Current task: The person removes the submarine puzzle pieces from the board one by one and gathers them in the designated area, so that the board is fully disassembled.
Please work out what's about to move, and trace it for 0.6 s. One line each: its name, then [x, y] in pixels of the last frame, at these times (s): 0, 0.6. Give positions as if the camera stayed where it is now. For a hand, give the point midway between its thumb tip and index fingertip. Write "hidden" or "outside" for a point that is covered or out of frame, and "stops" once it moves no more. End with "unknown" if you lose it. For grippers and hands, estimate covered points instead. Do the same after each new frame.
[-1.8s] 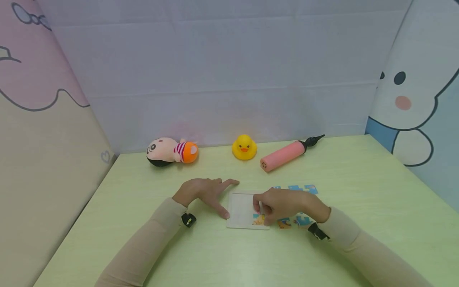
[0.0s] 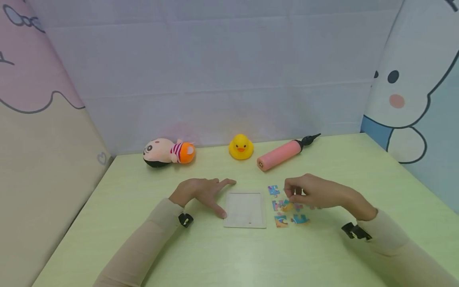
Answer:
yellow and blue puzzle piece: [288, 206] [315, 217]
right hand: [289, 201] [311, 211]

